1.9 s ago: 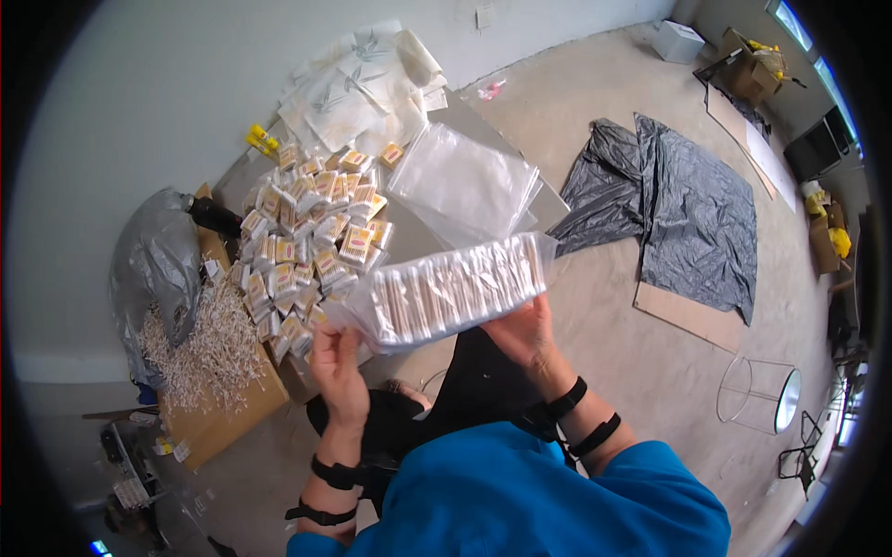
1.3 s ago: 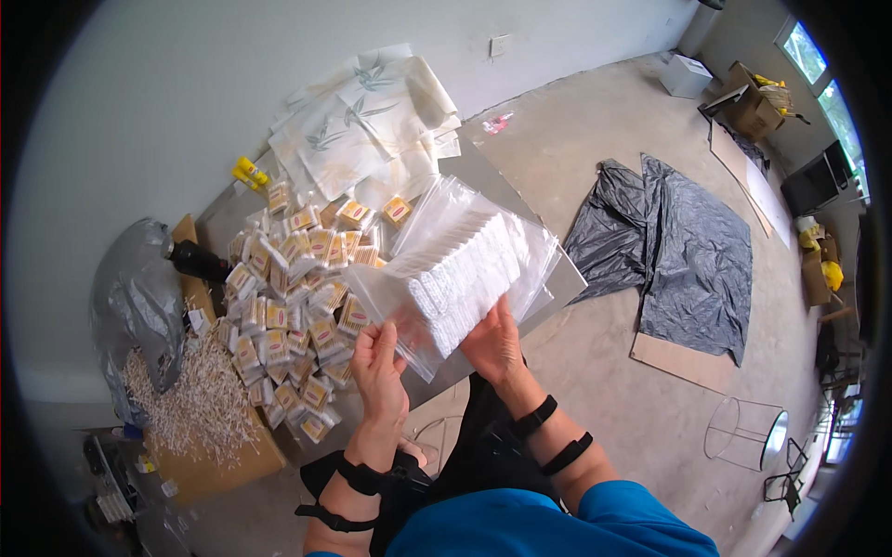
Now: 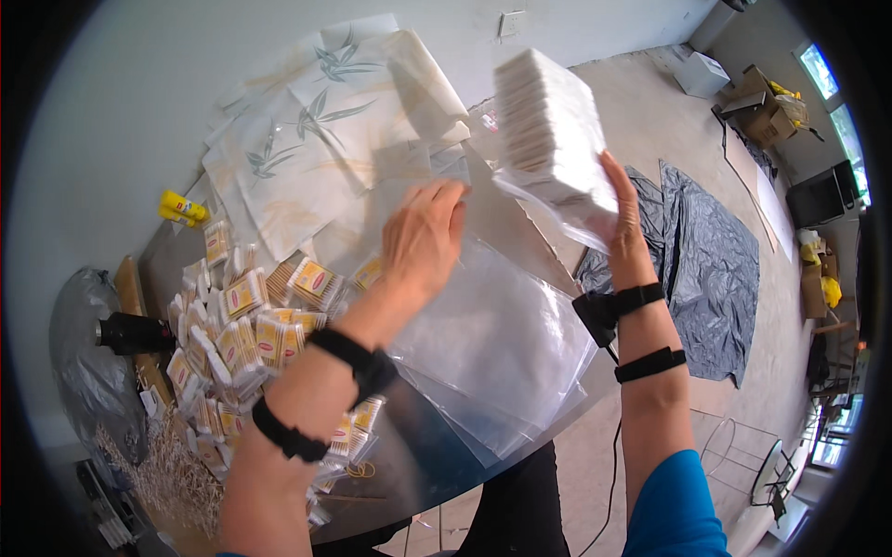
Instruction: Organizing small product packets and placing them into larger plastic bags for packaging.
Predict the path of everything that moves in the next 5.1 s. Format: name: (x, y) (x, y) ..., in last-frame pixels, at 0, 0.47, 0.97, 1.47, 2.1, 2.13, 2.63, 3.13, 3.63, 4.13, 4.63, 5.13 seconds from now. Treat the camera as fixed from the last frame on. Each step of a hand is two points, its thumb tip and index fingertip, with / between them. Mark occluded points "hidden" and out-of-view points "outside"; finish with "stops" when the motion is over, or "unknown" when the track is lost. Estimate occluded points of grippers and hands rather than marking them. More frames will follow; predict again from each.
clear bag filled with cotton swab packets: (552, 142) (538, 181) (435, 166) (427, 160) (433, 154) (433, 154) (433, 154) (433, 154) (426, 158) (437, 169) (435, 174) (432, 175)
white leaf-patterned cloth: (328, 132) (317, 128) (280, 129) stops
left hand: (466, 202)/(465, 189) (362, 189)/(379, 162) (269, 195)/(279, 177) (291, 200)/(308, 178) (444, 518)/(450, 479) (453, 535)/(458, 497) (398, 556)/(394, 540) (384, 417)/(355, 372) (437, 236)/(397, 213) (405, 156)/(387, 126) (421, 124)/(403, 102) (423, 126)/(401, 101)
right hand: (604, 155)/(584, 151) (586, 178)/(568, 173) (465, 146)/(448, 130) (457, 133)/(452, 137) (466, 435)/(427, 424) (452, 451)/(416, 440) (503, 385)/(528, 342) (525, 295)/(546, 263) (490, 196)/(494, 177) (482, 223)/(500, 189) (473, 218)/(492, 183) (470, 219)/(499, 178)

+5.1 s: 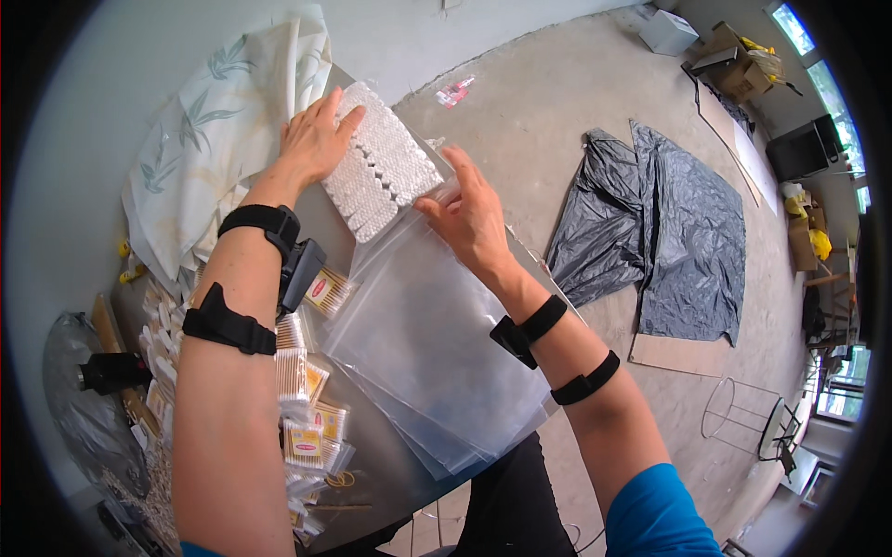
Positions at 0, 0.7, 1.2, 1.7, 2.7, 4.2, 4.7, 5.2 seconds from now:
clear plastic zip bag: (435, 341) (435, 341) (443, 322) (432, 516) outside outside outside outside
left hand: (357, 111)/(335, 88) (413, 523)/(422, 506) outside outside outside outside outside outside
right hand: (417, 205)/(444, 155) (491, 381)/(505, 361) (496, 363)/(503, 355) (476, 529)/(461, 523) outside outside outside outside

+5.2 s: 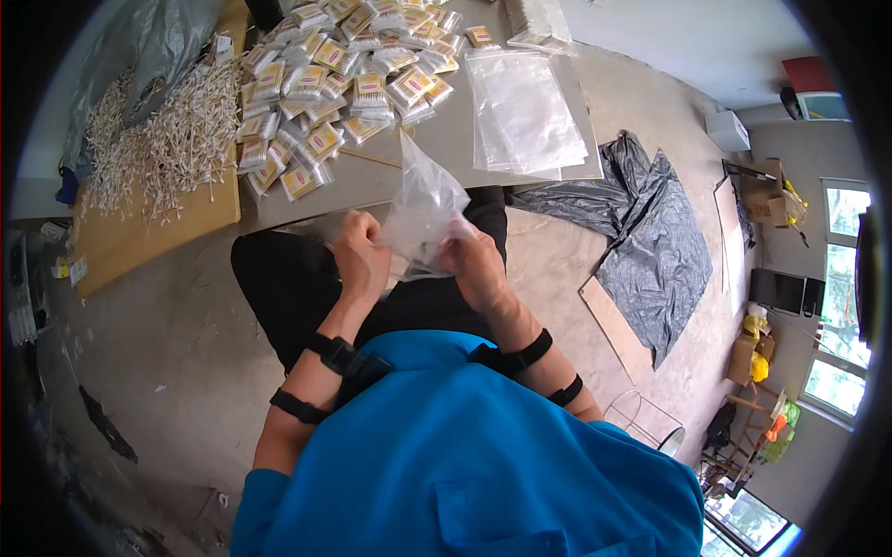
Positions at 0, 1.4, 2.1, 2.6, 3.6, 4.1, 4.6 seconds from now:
clear plastic zip bag: (422, 209) (408, 181) (402, 165) (396, 170) (358, 164) (344, 140) (344, 140)
small cotton swab packet with yellow label: (410, 86) (410, 86) (414, 85) (405, 94) (406, 109) (401, 125) (367, 136)
left hand: (388, 227)/(378, 234) (385, 173)/(381, 163) (390, 169)/(380, 157) (372, 165)/(359, 157) (324, 151)/(310, 149) (364, 145)/(349, 116) (358, 168)/(363, 147)
right hand: (454, 224)/(440, 239) (431, 189)/(423, 180) (403, 97)/(439, 88) (407, 97)/(429, 99) (417, 126)/(409, 91) (400, 137)/(414, 136) (382, 166)/(401, 145)

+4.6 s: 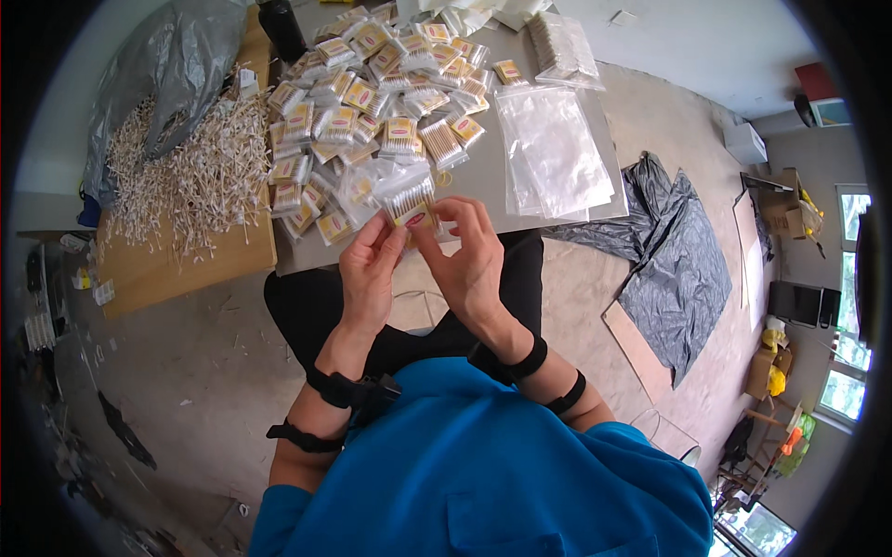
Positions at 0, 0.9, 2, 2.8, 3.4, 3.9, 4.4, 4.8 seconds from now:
clear plastic zip bag: (376, 188) (376, 188) (376, 188) (407, 217) (458, 229) (469, 234) (477, 230) (443, 228)
small cotton swab packet with yellow label: (408, 202) (432, 245) (411, 258) (417, 216) (452, 219) (448, 213) (442, 213) (437, 213)
left hand: (399, 229)/(402, 204) (410, 255)/(414, 225) (400, 260)/(399, 248) (390, 217)/(388, 219) (453, 252)/(446, 240) (408, 252)/(397, 249) (439, 260)/(442, 265) (433, 265)/(437, 274)
right hand: (423, 228)/(441, 207) (445, 250)/(453, 209) (432, 256)/(435, 239) (416, 224)/(432, 218) (440, 245)/(446, 208) (453, 228)/(441, 193) (475, 241)/(447, 214) (452, 241)/(439, 222)

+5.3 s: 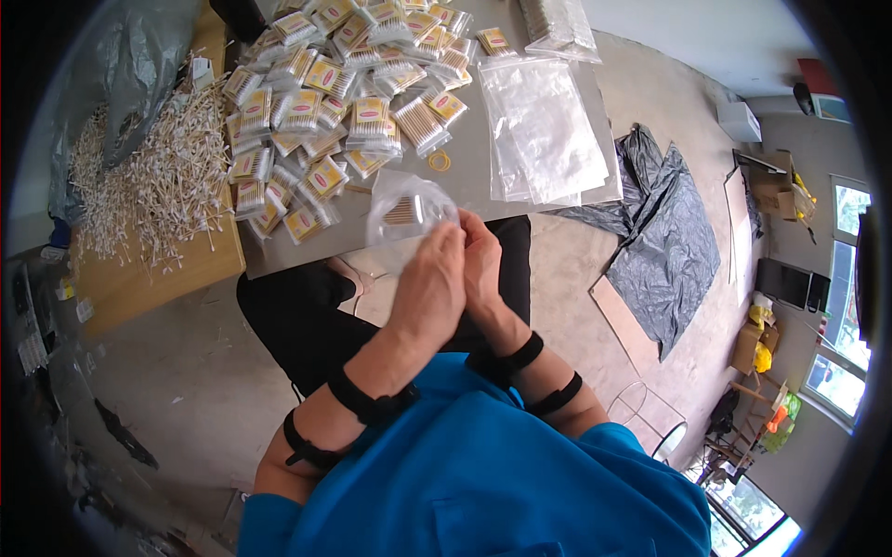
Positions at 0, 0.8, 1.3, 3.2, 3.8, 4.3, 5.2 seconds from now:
clear plastic zip bag: (410, 216) (401, 216) (403, 221) (407, 220) (408, 222) (403, 220) (396, 202)
small cotton swab packet with yellow label: (420, 125) (420, 125) (420, 125) (415, 122) (451, 134) (476, 139) (391, 249)
left hand: (453, 255)/(462, 234) (415, 215)/(421, 192) (415, 191)/(408, 180) (391, 249)/(382, 238) (392, 246)/(385, 238) (385, 238)/(368, 226) (396, 254)/(395, 235)
right hand: (441, 229)/(447, 212) (426, 239)/(422, 228) (412, 265)/(407, 265) (420, 141)/(409, 96) (464, 128)/(478, 110) (476, 150)/(462, 137) (399, 287)/(416, 207)

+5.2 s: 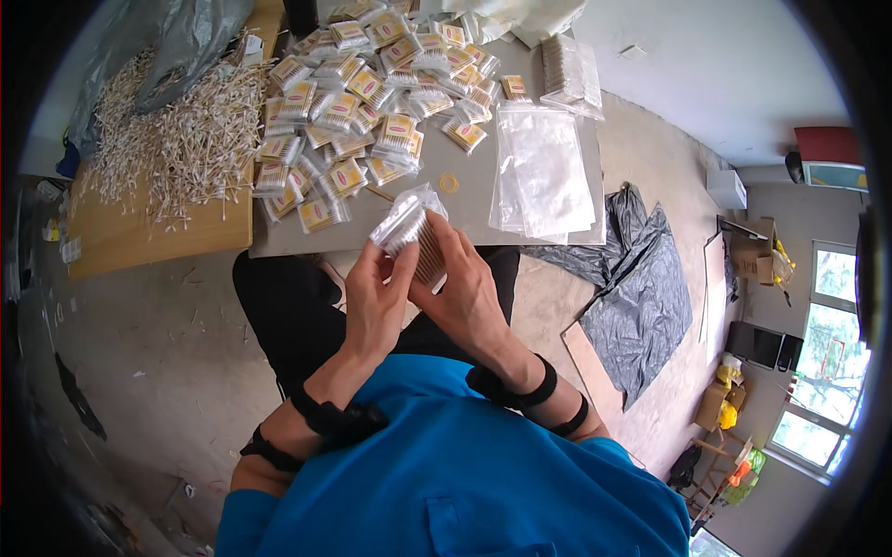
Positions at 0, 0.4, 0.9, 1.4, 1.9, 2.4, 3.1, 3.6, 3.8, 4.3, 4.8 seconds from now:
clear plastic zip bag: (418, 203) (418, 203) (414, 227) (388, 228) (384, 224) (422, 216) (426, 222) (431, 227) (431, 227) (467, 217) (460, 195)
small cotton swab packet with yellow label: (410, 240) (403, 225) (431, 239) hidden hidden hidden hidden hidden hidden hidden hidden
left hand: (411, 247)/(409, 233) (406, 254)/(374, 233) (401, 242)/(391, 234) (410, 243)/(398, 228) (405, 250)/(402, 241) (455, 234)/(453, 226) (434, 267)/(424, 280) (459, 260)/(465, 272) (459, 265)/(466, 275) (463, 254)/(447, 248) (418, 238)/(425, 207)
right hand: (407, 278)/(434, 211) (412, 244)/(412, 205) (430, 257)/(444, 243) (403, 253)/(408, 243) (403, 259)/(392, 235) (460, 226)/(449, 209) (420, 246)/(415, 219) (437, 246)/(428, 226) (430, 240)/(427, 218) (463, 225)/(448, 213) (475, 223)/(467, 218)

